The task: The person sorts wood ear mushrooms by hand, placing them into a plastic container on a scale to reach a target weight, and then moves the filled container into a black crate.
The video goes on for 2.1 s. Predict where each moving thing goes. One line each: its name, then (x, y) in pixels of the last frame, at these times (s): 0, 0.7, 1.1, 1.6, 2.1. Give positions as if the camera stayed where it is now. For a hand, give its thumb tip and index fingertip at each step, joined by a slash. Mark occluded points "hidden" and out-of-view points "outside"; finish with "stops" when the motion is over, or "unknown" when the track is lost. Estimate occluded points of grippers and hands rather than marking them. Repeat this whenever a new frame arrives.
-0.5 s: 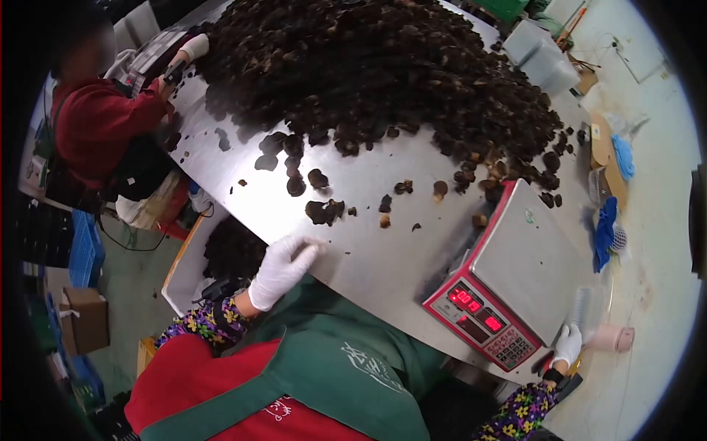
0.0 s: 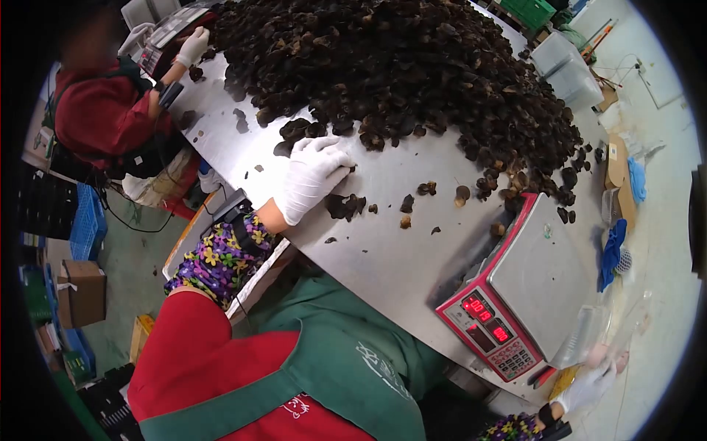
clear plastic clamshell container: (585, 334) (542, 293) (548, 286) (542, 277) (542, 277)
large dark wood ear mushroom: (345, 206) (368, 217) (516, 291) stops
small wood ear mushroom scraps: (412, 202) (412, 202) (412, 202) (431, 191) (485, 213)
left hand: (341, 168)/(347, 162) (381, 234)/(384, 221) (495, 308)/(523, 273) (432, 237)/(444, 180) (460, 261)/(481, 230)
right hand: (605, 361)/(606, 359) (504, 335)/(515, 323) (501, 335)/(518, 324) (392, 319)/(395, 308) (384, 305)/(388, 292)

